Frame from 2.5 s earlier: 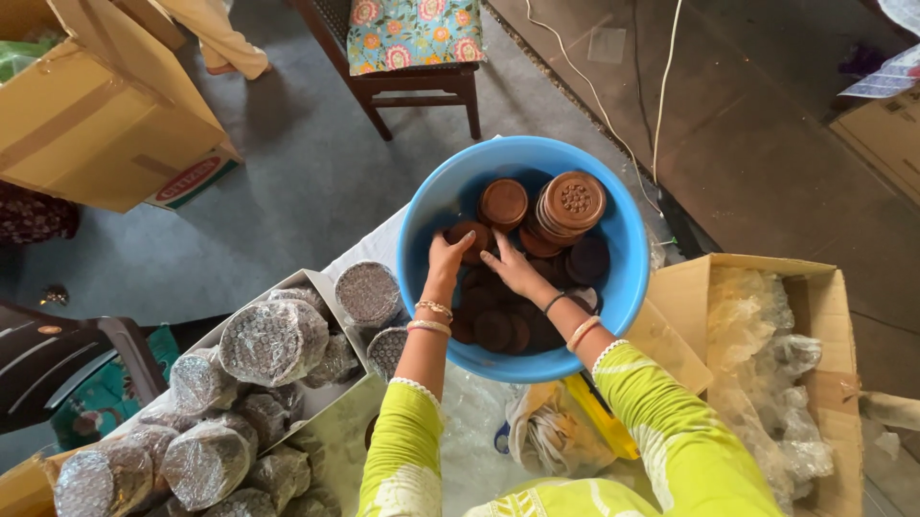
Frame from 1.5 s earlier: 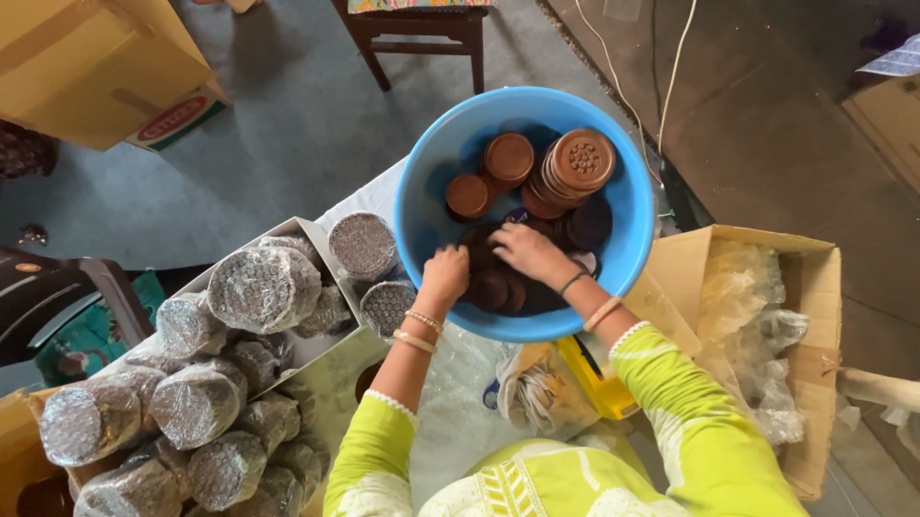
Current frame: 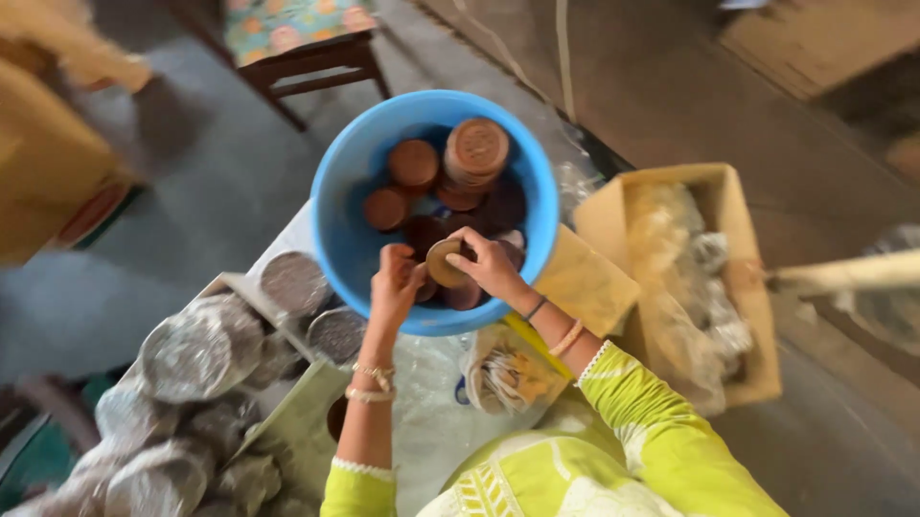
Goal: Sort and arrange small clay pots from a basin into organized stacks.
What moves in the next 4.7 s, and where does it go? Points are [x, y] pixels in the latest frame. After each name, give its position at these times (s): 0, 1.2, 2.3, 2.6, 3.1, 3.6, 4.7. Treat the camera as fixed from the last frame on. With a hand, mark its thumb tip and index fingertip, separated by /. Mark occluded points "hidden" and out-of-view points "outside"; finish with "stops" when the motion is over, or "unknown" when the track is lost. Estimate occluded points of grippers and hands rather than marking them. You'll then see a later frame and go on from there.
stack of small clay lids: hidden [420, 278] [369, 279] [394, 282] [406, 273] [357, 263] [370, 278]
left hand: [423, 266]/[410, 254] [425, 296]/[417, 260] [365, 280]/[359, 263] [388, 280]/[381, 270] [405, 268]/[400, 257] [354, 257]/[341, 243] [362, 272]/[358, 254]
right hand: [449, 260]/[450, 244] [615, 212]/[610, 208] [428, 282]/[407, 257] [427, 268]/[424, 253] [419, 258]/[423, 247] [419, 287]/[397, 267] [439, 214]/[440, 209]

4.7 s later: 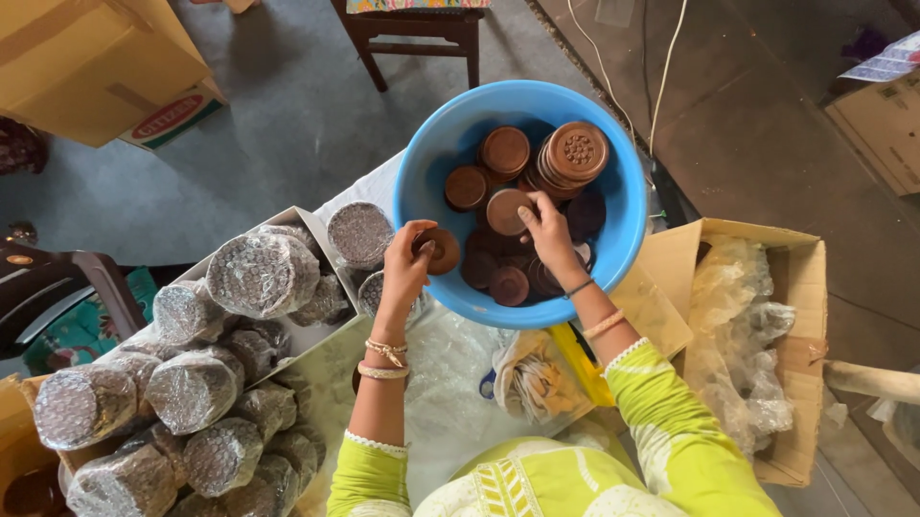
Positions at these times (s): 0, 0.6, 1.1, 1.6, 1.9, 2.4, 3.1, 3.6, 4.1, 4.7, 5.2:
stack of small clay lids: [437, 251] [440, 286] [431, 322] [439, 336] [455, 314] [444, 335] [443, 344] [432, 313] [430, 308] [434, 305] [420, 300]
plain brown clay lid: [507, 211] [463, 190] stops
left hand: [431, 243]/[433, 225] [434, 281]/[435, 262] [420, 318]/[420, 299] [428, 330]/[428, 312] [441, 309]/[446, 299] [434, 332]/[430, 311] [416, 328]/[437, 319] [411, 303]/[424, 291] [406, 304]/[413, 278] [413, 306]/[422, 280] [398, 304]/[404, 267]
right hand: [518, 207]/[518, 203] [471, 182]/[480, 166] [493, 214]/[497, 220] [496, 254]/[497, 242] [494, 265]/[499, 255] [462, 331]/[465, 317] [462, 255]/[468, 246] [473, 250]/[479, 237] [485, 273]/[474, 245] [444, 283]/[454, 264] [493, 272]/[480, 244]

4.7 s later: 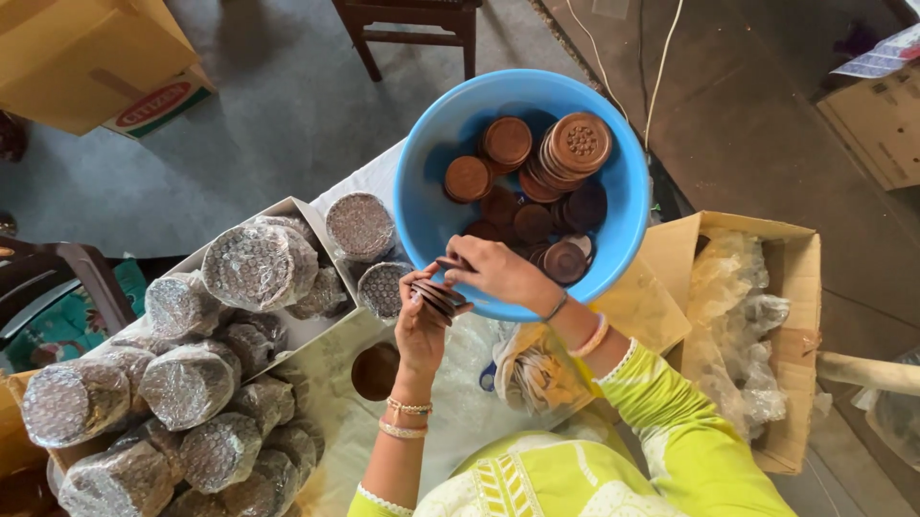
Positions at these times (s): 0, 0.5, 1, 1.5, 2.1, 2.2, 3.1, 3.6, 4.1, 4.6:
stack of small clay lids: [437, 297] [423, 293] [441, 277] [439, 298] [442, 301] [450, 297] [456, 278] [424, 297] [414, 320] [436, 326]
rimmed brown clay lid: hidden hidden hidden hidden hidden hidden hidden hidden [489, 200] [459, 273]
left hand: [416, 298]/[425, 272] [402, 296]/[407, 259] [421, 278]/[432, 244] [423, 295]/[428, 269] [424, 301]/[435, 270] [432, 298]/[441, 269] [443, 278]/[449, 244] [398, 302]/[414, 269] [384, 325]/[401, 290] [408, 317]/[440, 272]
right hand: [448, 276]/[458, 256] [493, 265]/[480, 237] [456, 261]/[461, 242] [461, 263]/[470, 259] [513, 278]/[519, 256] [520, 266]/[526, 252] [475, 246]/[470, 251] [499, 265]/[493, 234] [498, 210]/[498, 192] [487, 305]/[478, 301]

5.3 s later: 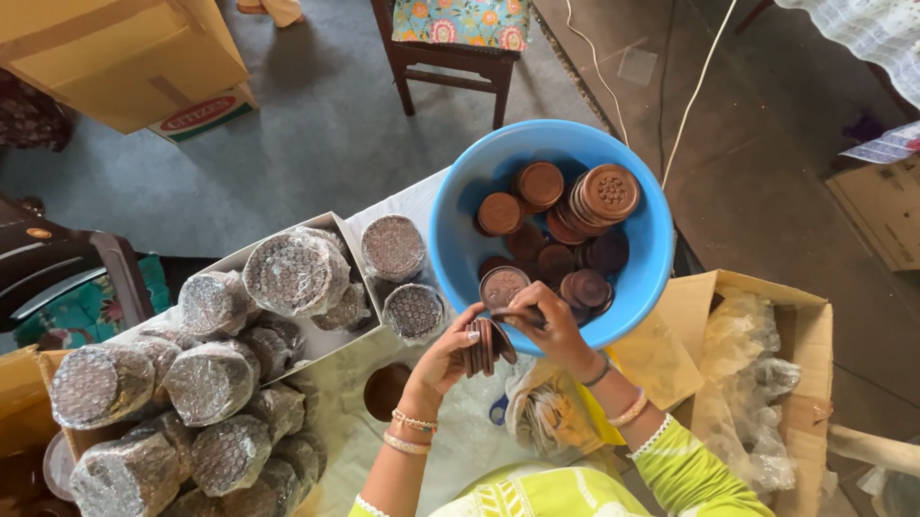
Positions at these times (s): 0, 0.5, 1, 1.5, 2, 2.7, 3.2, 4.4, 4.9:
stack of small clay lids: [486, 345] [482, 359] [476, 361] [479, 362] [477, 362] [473, 359] [490, 337] [489, 357] [461, 376]
rimmed brown clay lid: [505, 289] [549, 188] [535, 191] [529, 190] [497, 210] stops
left hand: [473, 333]/[489, 305] [471, 344]/[494, 317] [463, 347]/[488, 321] [466, 349]/[490, 324] [464, 350]/[488, 324] [457, 346]/[483, 322] [467, 326]/[493, 318] [478, 340]/[480, 322] [449, 358]/[452, 341]
right hand: [508, 320]/[520, 310] [548, 183]/[561, 178] [533, 185]/[546, 183] [530, 181]/[539, 174] [495, 202]/[504, 184] [554, 271]/[545, 240] [533, 308]/[533, 300] [564, 287]/[557, 257] [584, 265]/[585, 251]

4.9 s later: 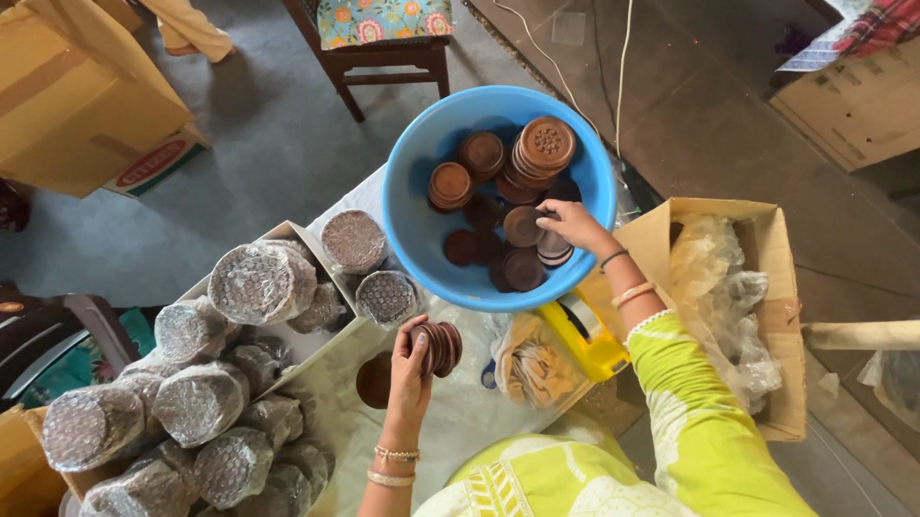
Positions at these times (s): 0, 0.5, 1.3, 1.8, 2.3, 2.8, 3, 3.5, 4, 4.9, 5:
stack of small clay lids: [437, 349] [428, 367] [427, 381] [429, 378] [431, 377] [434, 372] [436, 371] [435, 372] [435, 373] [461, 256] [460, 257]
dark brown clay lid: [523, 225] [508, 241] hidden hidden hidden hidden hidden hidden hidden hidden hidden
dark brown clay lid: hidden hidden hidden hidden [455, 242] [475, 233] hidden hidden hidden hidden hidden
left hand: [421, 334]/[423, 319] [415, 357]/[415, 338] [410, 370]/[410, 355] [413, 368]/[412, 354] [414, 366]/[414, 351] [418, 361]/[418, 346] [419, 360]/[419, 345] [420, 360]/[420, 345] [420, 361]/[419, 346] [476, 255]/[466, 234] [475, 258]/[466, 236]
right hand: [537, 224]/[537, 211] [521, 233]/[524, 227] [468, 279]/[449, 263] [459, 262]/[439, 233] [462, 239]/[461, 238] [482, 225]/[474, 210] [479, 259]/[473, 246] [497, 219]/[489, 219] [484, 225]/[484, 209] [537, 271]/[519, 245] [539, 269]/[525, 245]

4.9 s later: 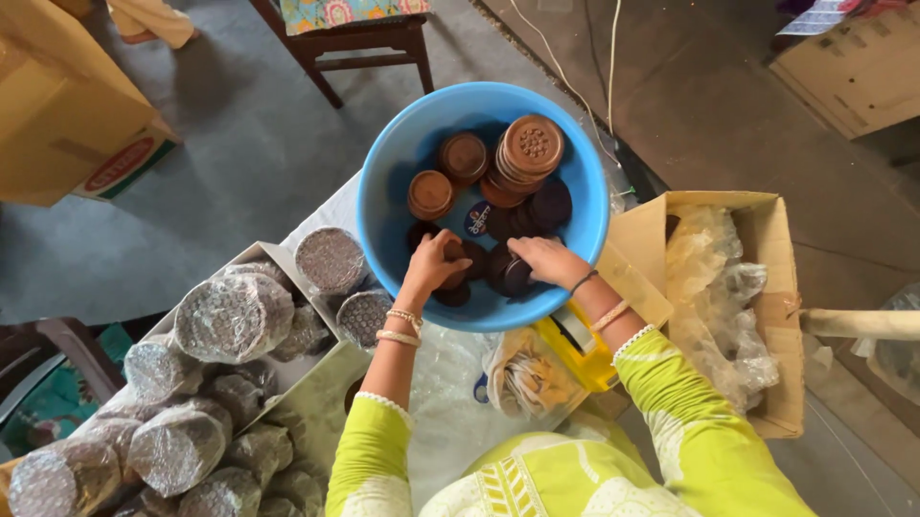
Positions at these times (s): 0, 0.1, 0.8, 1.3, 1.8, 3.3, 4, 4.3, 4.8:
left hand: [468, 263]/[456, 240] [467, 264]/[456, 241] [466, 260]/[466, 239] [496, 271]/[499, 259] [443, 261]/[446, 252] [449, 254]/[448, 242] [450, 253]/[451, 244] [450, 252]/[451, 243] [459, 256]/[450, 232]
right hand: [532, 275]/[513, 249] [535, 272]/[519, 248] [529, 268]/[522, 244] [540, 257]/[546, 236] [533, 257]/[531, 238] [505, 274]/[494, 246] [518, 256]/[510, 246] [515, 268]/[489, 247] [472, 240]/[459, 235]

